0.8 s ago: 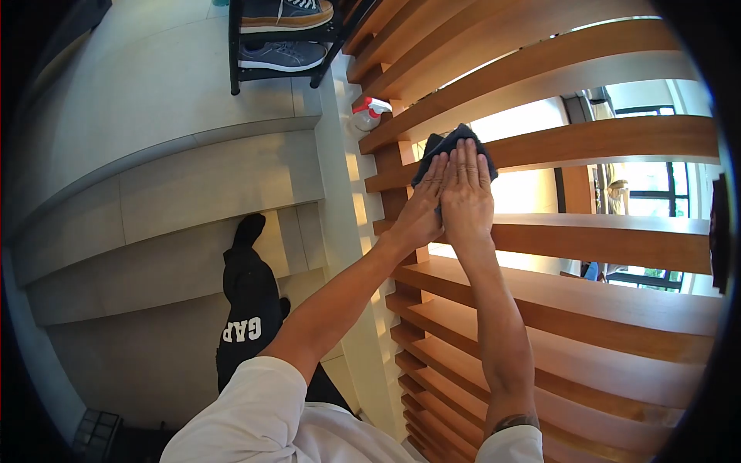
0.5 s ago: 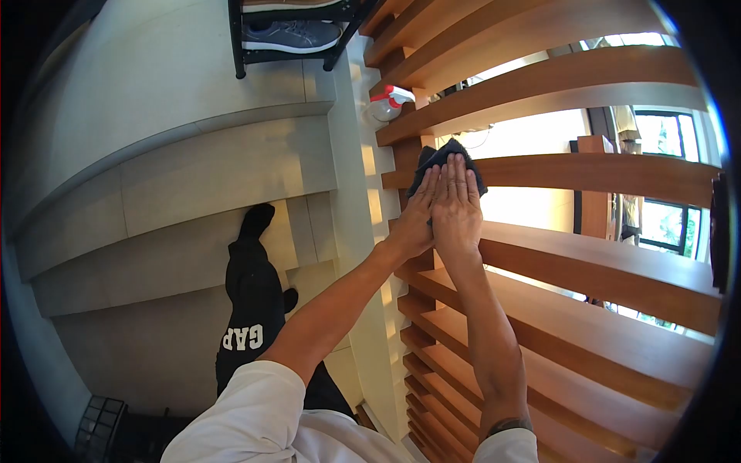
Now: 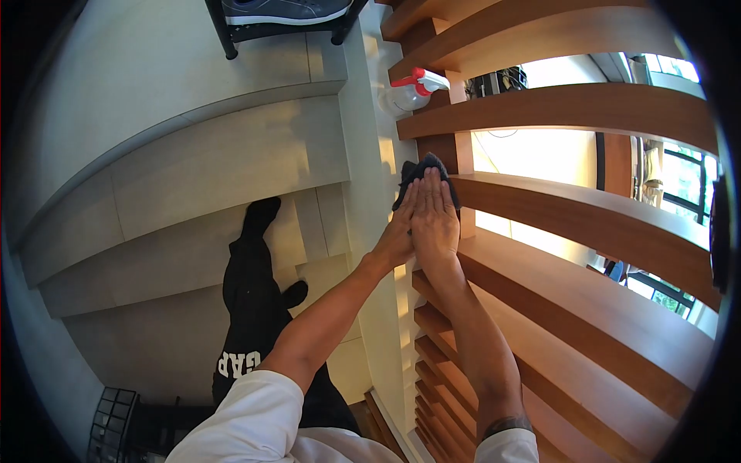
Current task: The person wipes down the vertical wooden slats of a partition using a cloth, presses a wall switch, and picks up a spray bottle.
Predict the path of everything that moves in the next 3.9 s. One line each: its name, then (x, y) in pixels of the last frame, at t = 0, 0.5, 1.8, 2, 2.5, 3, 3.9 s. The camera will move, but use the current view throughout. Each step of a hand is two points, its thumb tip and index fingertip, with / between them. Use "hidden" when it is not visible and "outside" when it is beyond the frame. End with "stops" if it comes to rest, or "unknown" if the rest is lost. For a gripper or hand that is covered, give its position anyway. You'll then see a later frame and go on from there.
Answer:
dark cleaning cloth: (426, 177) (389, 215) hidden hidden (638, 81) (493, 87) (413, 129)
left hand: (434, 228)/(425, 184) (399, 212)/(406, 203) unknown
right hand: (424, 210)/(424, 179) (421, 211)/(420, 204) unknown

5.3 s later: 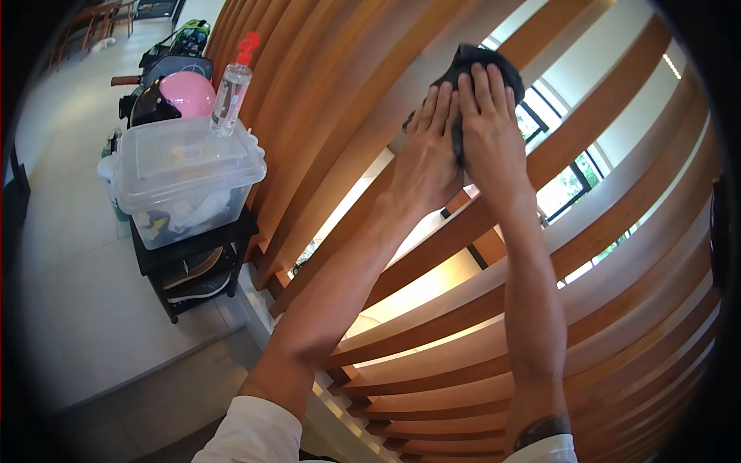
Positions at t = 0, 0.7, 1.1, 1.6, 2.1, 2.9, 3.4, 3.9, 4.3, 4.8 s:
dark cleaning cloth: (472, 79) (352, 190) (316, 249) (284, 279) (273, 293) (243, 357) (268, 382) (295, 405) (278, 358) (288, 304)
spray bottle with red and white trigger: (286, 321) (286, 321) (286, 321) (286, 321) (282, 320) (295, 315) (295, 315) (286, 320) (221, 361) (195, 387)
left hand: (455, 143)/(454, 93) (364, 244)/(352, 203) (346, 288)/(317, 258) (299, 306)/(285, 286) (268, 334)/(264, 325) (262, 354)/(259, 348) (290, 325)/(276, 310) (275, 316)/(272, 311) (218, 355)/(218, 354) (188, 379)/(189, 380)
right hand: (468, 111)/(467, 77) (364, 217)/(358, 190) (331, 269)/(318, 248) (295, 292)/(286, 280) (283, 301)/(279, 297) (255, 351)/(252, 345) (294, 408)/(293, 407) (302, 405)/(307, 406) (286, 357)/(288, 361) (294, 304)/(293, 305)

